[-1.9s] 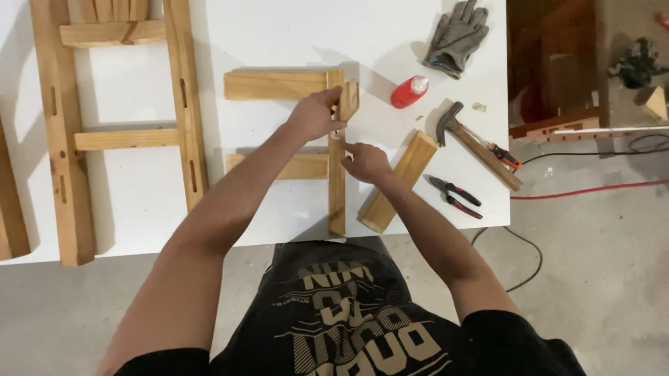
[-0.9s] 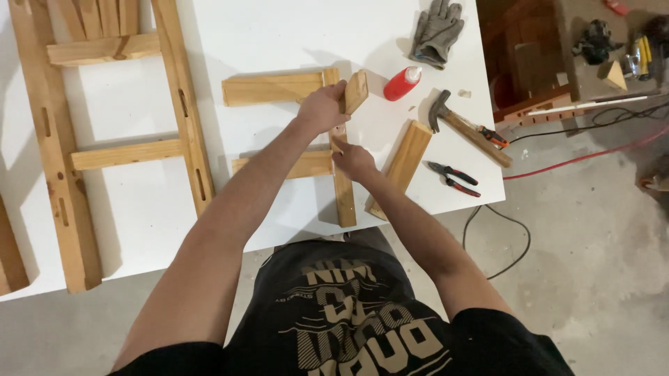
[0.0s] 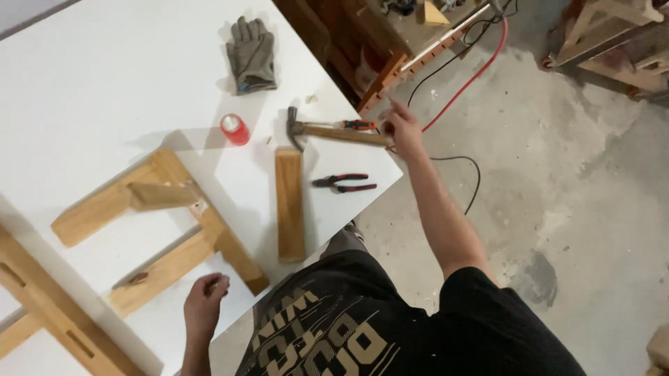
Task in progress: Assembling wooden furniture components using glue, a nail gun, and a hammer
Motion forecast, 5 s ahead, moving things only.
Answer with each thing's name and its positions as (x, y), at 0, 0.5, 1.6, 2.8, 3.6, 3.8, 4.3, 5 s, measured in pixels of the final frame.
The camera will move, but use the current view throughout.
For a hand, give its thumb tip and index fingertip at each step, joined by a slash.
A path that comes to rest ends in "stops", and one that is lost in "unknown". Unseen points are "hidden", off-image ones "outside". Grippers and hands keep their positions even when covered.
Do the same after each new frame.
black rag: (399, 5) outside (210, 201) hidden (205, 214) (215, 181) (180, 188) (195, 233)
left hand: (226, 279)/(222, 277) (309, 216)/(305, 217) (173, 201)/(156, 182) (173, 196)/(152, 184) (177, 192)/(148, 166) (171, 193)/(140, 167) (169, 201)/(146, 178) (165, 198)/(144, 179)
right hand: (389, 113)/(386, 98) (390, 5)/(394, 10) (222, 204)/(211, 197) (215, 171)/(211, 170) (211, 211)/(200, 201) (220, 180)/(202, 173) (190, 183)/(172, 180) (208, 233)/(189, 216)

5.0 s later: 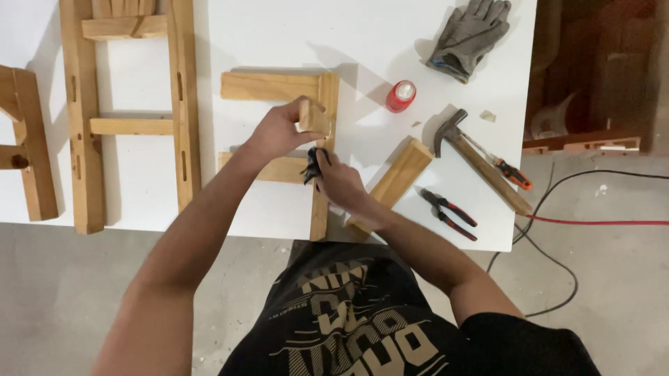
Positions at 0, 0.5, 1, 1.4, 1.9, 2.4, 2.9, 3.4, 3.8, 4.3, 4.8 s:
black rag: (313, 167) (321, 134) (319, 157) (373, 216) (562, 141) outside stops
pneumatic nail gun: hidden hidden outside outside outside outside outside outside (474, 188) (384, 148) (379, 141)
red glue bottle: (400, 96) (400, 96) (400, 96) (400, 96) (400, 96) (400, 96) (400, 96) (404, 99) (407, 81) stops
short wooden plank: (393, 186) (393, 186) (393, 186) (393, 186) (393, 186) (403, 178) (417, 171) (413, 162) stops
left hand: (324, 137)/(322, 109) (323, 130)/(322, 106) (335, 129)/(332, 84) (322, 157)/(305, 123) (352, 215)/(347, 203) (387, 213)/(367, 186) (417, 212)/(392, 187) (412, 112)/(381, 83) (397, 123)/(390, 116) (328, 120)/(314, 93) (314, 111)/(312, 115)
right hand: (322, 176)/(319, 151) (319, 145)/(326, 138) (322, 164)/(324, 159) (385, 224)/(386, 206) (590, 157)/(604, 147) outside unknown

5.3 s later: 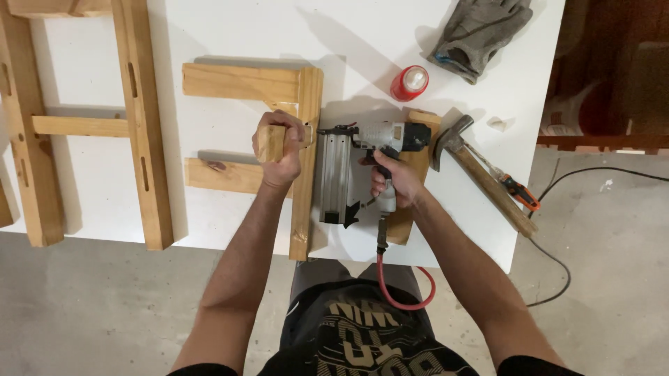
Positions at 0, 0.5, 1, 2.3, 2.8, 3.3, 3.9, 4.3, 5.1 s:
wooden chair leg assembly with three rails: (282, 136) (282, 136) (282, 136) (282, 136) (282, 136) (285, 131) (261, 176) (254, 168) (248, 190)
pneumatic nail gun: (371, 157) (371, 153) (372, 170) (369, 164) (399, 198) (459, 248) (531, 269) (516, 278) (284, 249)
left hand: (294, 125)/(292, 130) (300, 125)/(299, 129) (292, 123)/(292, 126) (297, 124)/(298, 127) (296, 143)/(275, 97) (260, 188)/(260, 159) (305, 222)/(281, 210) (319, 176)/(289, 178) (204, 216)/(194, 161)
right hand: (375, 143)/(382, 176) (376, 148)/(381, 171) (377, 159)/(379, 188) (372, 152)/(375, 186) (407, 187)/(403, 216) (468, 253)/(446, 248) (542, 264)/(515, 263) (528, 275)/(502, 262) (303, 245)/(286, 242)

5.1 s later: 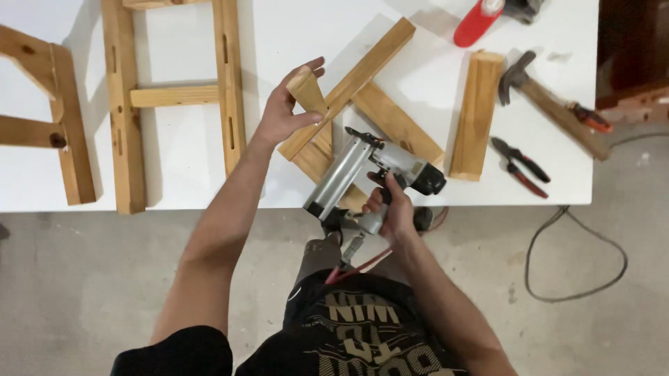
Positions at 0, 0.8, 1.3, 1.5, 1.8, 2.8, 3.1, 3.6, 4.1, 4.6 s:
pneumatic nail gun: (374, 175) (335, 170) (335, 172) (334, 172) (335, 170) (338, 166) (337, 163) (345, 171) (340, 165) (339, 165)
left hand: (323, 117)/(316, 66) (313, 81)/(313, 85) (315, 81)/(314, 87) (315, 83)/(314, 88) (319, 85)/(317, 90) stops
right hand: (390, 174)/(371, 177) (348, 168)/(336, 180) (345, 169)/(336, 184) (344, 169)/(332, 181) (345, 166)/(331, 177) (350, 162)/(341, 180) (349, 160)/(341, 177) (356, 168)/(349, 182) (353, 161)/(344, 174) (350, 159)/(344, 176)

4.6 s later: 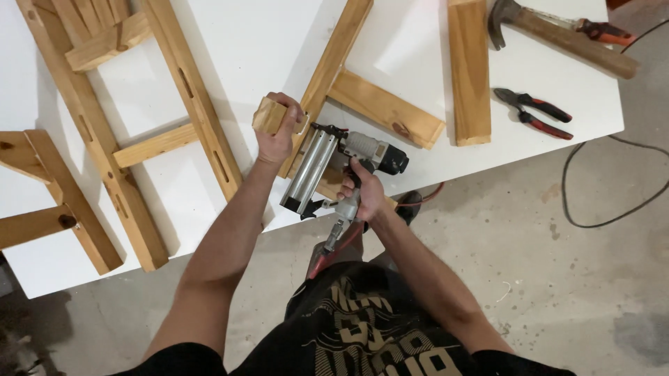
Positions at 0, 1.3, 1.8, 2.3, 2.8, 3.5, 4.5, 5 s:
wooden chair leg assembly with three rails: (327, 113) (327, 113) (327, 113) (327, 112) (308, 119) (346, 103) (348, 97) (348, 97)
pneumatic nail gun: (343, 167) outside outside outside outside outside outside hidden
left hand: (295, 105)/(294, 111) (326, 180)/(321, 178) (396, 212)/(389, 216) (368, 183)/(344, 201) (325, 177)/(295, 186) (300, 106)/(292, 68) (356, 163)/(374, 154) (384, 198)/(355, 166)
right hand: (352, 158)/(351, 177) outside outside outside (463, 126)/(467, 124) (410, 172)/(428, 156) (375, 171)/(359, 163) (370, 177)/(334, 165)

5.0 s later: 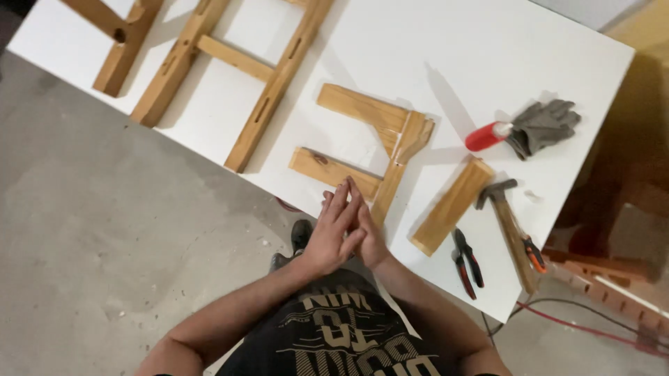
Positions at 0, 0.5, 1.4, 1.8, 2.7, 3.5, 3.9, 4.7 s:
wooden chair back frame: (246, 42) (246, 42) (246, 42) (228, 27) (233, 28) stops
left hand: (355, 222)/(356, 190) (208, 225)/(221, 207) (125, 139)/(122, 134) (160, 115)/(155, 94) (141, 115)/(151, 107) (120, 97)/(122, 104) (108, 110)/(131, 82) (171, 88)/(183, 99)
right hand: (360, 203)/(344, 178) (267, 224)/(257, 205) (240, 168)/(252, 171) (206, 150)/(246, 147) (219, 154)/(253, 161) (235, 154)/(231, 169) (124, 75)/(117, 71) (280, 183)/(281, 190)

